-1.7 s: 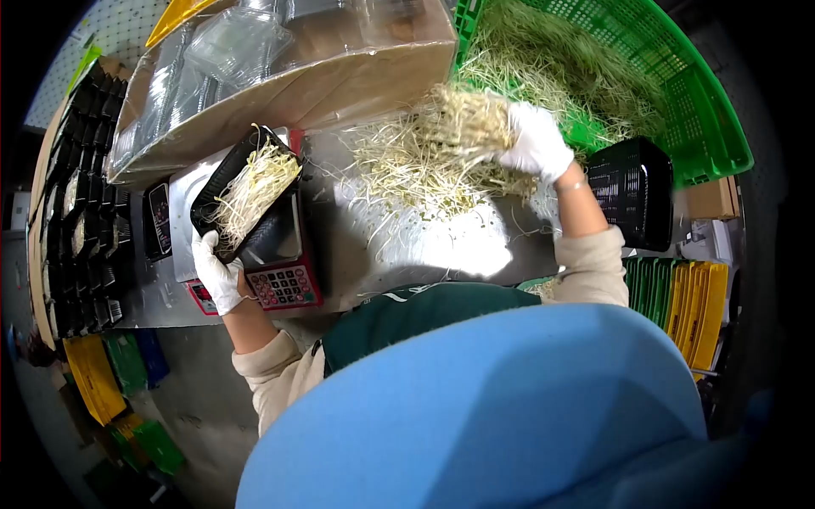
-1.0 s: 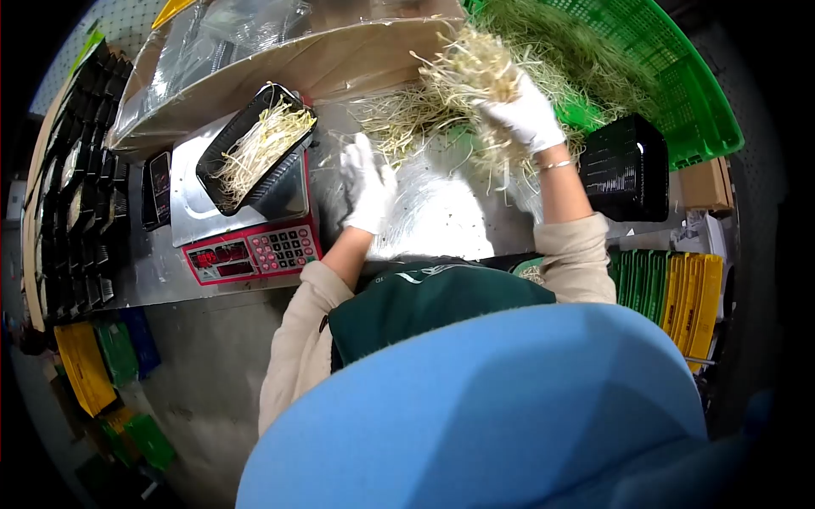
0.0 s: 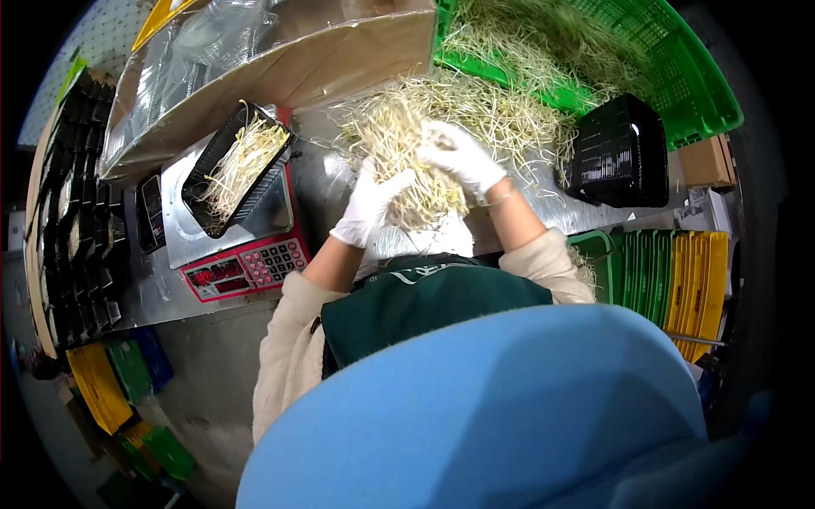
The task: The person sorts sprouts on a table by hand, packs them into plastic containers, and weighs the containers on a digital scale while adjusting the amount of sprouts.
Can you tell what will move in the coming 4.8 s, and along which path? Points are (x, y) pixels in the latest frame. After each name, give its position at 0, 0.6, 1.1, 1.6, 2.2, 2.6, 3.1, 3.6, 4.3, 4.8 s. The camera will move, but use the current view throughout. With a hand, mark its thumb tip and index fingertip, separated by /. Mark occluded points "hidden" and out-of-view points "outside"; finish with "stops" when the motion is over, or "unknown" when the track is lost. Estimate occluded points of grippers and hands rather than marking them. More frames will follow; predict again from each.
bunch of pale bean sprouts: (407, 163) (394, 178) (398, 176) (377, 178) (396, 163) (408, 157) (436, 155) (456, 104) (404, 187) (395, 185)
left hand: (405, 168)/(398, 145) (334, 195)/(329, 177) (366, 189)/(341, 178) (348, 215)/(327, 172) (340, 211)/(322, 169) (356, 204)/(336, 168) (343, 212)/(344, 176) (368, 186)/(356, 140) (379, 182)/(377, 159) (342, 204)/(337, 174)
right hand: (418, 151)/(418, 127) (433, 156)/(444, 126) (443, 148)/(455, 118) (371, 178)/(392, 139) (589, 235)/(587, 218) (442, 140)/(497, 108) (449, 177)/(444, 126) (449, 131)/(464, 89) (427, 167)/(424, 139) (470, 151)/(475, 129)

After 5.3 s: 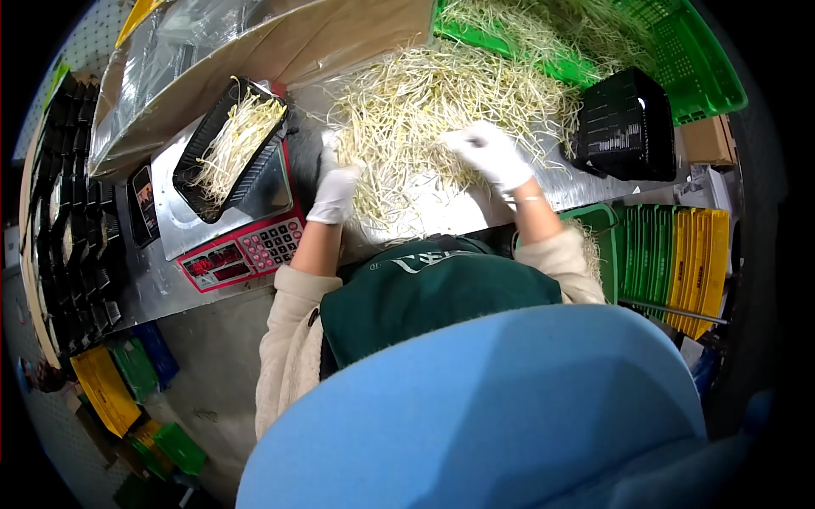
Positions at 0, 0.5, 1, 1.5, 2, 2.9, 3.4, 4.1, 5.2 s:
bunch of pale bean sprouts: (395, 153) (404, 148) (392, 151) (412, 141) (419, 141) (403, 166) (414, 153) (407, 128) (425, 173)
left hand: (361, 165)/(342, 134) (357, 166)/(339, 133) (342, 173)/(329, 147) (367, 163)/(348, 133) (416, 162)/(370, 113) (374, 168)/(336, 136) (415, 145)/(391, 115) (372, 165)/(331, 129) (406, 182)/(413, 132)
right hand: (449, 148)/(451, 147) (518, 163)/(517, 153) (543, 180)/(548, 178) (393, 223)/(377, 175) (443, 153)/(470, 120) (489, 135)/(492, 137) (424, 153)/(428, 140) (455, 143)/(470, 107) (440, 195)/(435, 134)

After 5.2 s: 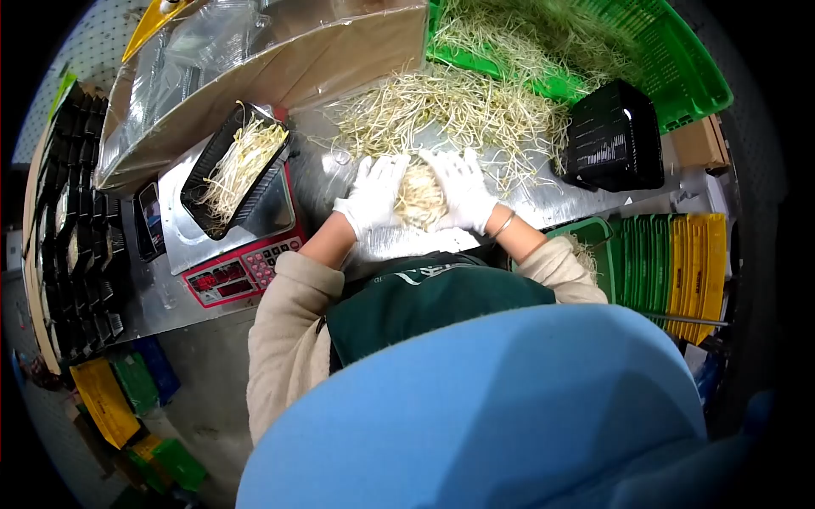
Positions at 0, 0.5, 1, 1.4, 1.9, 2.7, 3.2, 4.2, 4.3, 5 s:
black plastic tray: (236, 171) (236, 171) (236, 171) (236, 171) (277, 162) (235, 192) (232, 194) (232, 194) (232, 194) (243, 183)
bunch of pale bean sprouts: (419, 193) (466, 140) (392, 188) (382, 175) (407, 103) (229, 192) (221, 196) (221, 196) (221, 196) (238, 184)
left hand: (402, 203)/(407, 154) (359, 200)/(371, 157) (377, 215)/(375, 207) (262, 236)/(259, 214) (235, 192)/(214, 159) (239, 188)/(206, 154) (195, 213)/(179, 182) (254, 204)/(222, 151) (240, 207)/(202, 155) (255, 209)/(236, 171)
right hand: (434, 215)/(428, 156) (478, 152)/(471, 121) (400, 222)/(406, 144) (397, 196)/(396, 153) (419, 141)/(420, 78) (264, 213)/(242, 170) (295, 163)/(260, 110) (325, 86)/(312, 75) (302, 71)/(292, 59) (225, 205)/(222, 153)

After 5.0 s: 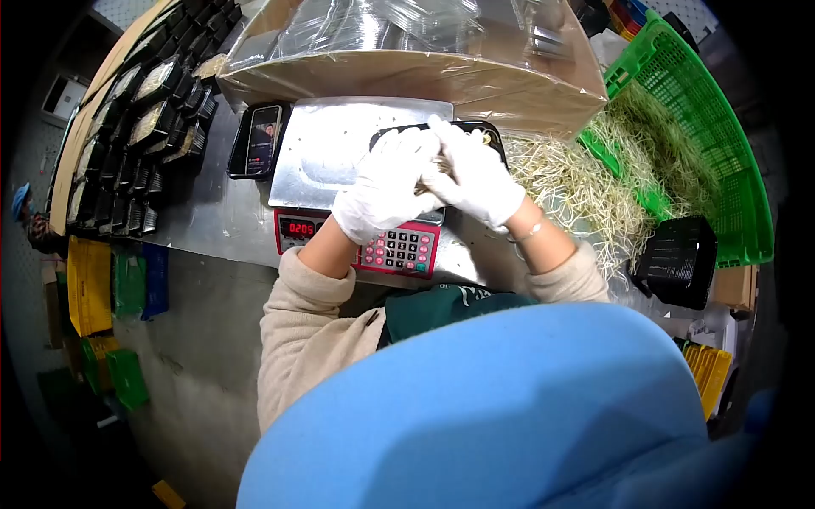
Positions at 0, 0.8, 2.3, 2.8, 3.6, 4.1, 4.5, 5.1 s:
black plastic tray: (438, 163) (416, 150) stops
bunch of pale bean sprouts: (439, 162) (421, 149) (416, 153) stops
bunch of pale bean sprouts: (569, 188) (569, 188) (600, 198) (584, 199) (581, 180) (574, 204) (553, 223) (540, 232)
left hand: (438, 192)/(443, 149) (428, 176)/(428, 116) (561, 194)/(555, 157) (565, 191)/(558, 157) (571, 169)/(553, 147) (577, 213)/(563, 172) (487, 191)/(455, 170) (544, 242)/(531, 234)
right hand: (423, 173)/(435, 124) (419, 152)/(438, 103) (622, 194)/(633, 194) (581, 189)/(606, 169) (597, 183)/(595, 167) (581, 205)/(591, 171) (585, 242)/(612, 223) (530, 278)/(552, 222)

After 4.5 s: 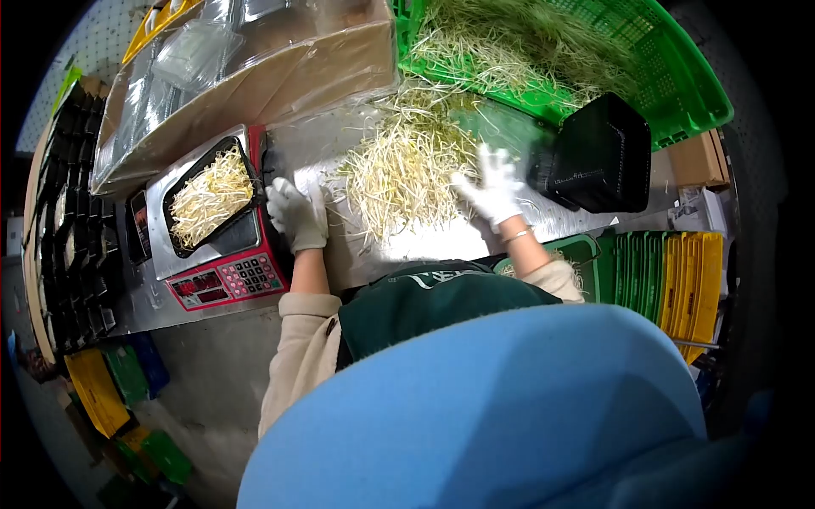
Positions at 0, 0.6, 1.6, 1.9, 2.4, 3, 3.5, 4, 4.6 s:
bunch of pale bean sprouts: (405, 178) (378, 199) (382, 186) (393, 173) (365, 194) (367, 198) (373, 183) (366, 190) (352, 196)
left hand: (314, 182)/(276, 178) (367, 214)/(369, 205) (350, 200)/(356, 190) (363, 198)/(363, 171) (306, 228)/(288, 211) (340, 241)/(314, 219) (347, 222)/(327, 192) (349, 189)/(325, 171) (301, 223)/(293, 199)
right hand: (451, 182)/(485, 147) (382, 253)/(378, 185) (402, 193)/(408, 146) (428, 164)/(426, 129) (432, 162)/(430, 129) (388, 203)/(375, 178) (363, 229)/(348, 208) (388, 192)/(377, 169) (399, 181)/(388, 151)

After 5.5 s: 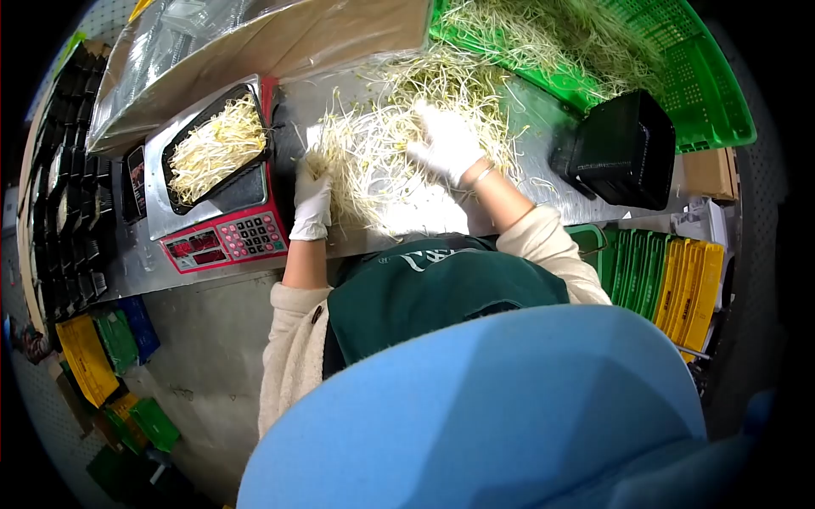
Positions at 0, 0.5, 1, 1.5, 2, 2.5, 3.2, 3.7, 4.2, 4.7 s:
bunch of pale bean sprouts: (369, 155) (427, 137) (382, 162) (408, 158) (410, 153) (379, 158) (406, 140) (417, 162) (463, 124) (395, 175)
left hand: (332, 168)/(317, 151) (398, 154)/(373, 116) (339, 167)/(327, 146) (383, 147)/(346, 116) (388, 185)/(360, 137) (383, 185)/(337, 149) (375, 158)/(373, 136) (393, 164)/(403, 118) (378, 193)/(400, 154) (395, 200)/(374, 151)
right hand: (412, 144)/(421, 103) (459, 152)/(477, 111) (464, 136)/(462, 115) (450, 152)/(442, 134) (476, 163)/(489, 127) (419, 172)/(414, 129) (402, 113)/(397, 87) (423, 187)/(429, 122) (469, 150)/(462, 108) (390, 214)/(397, 140)

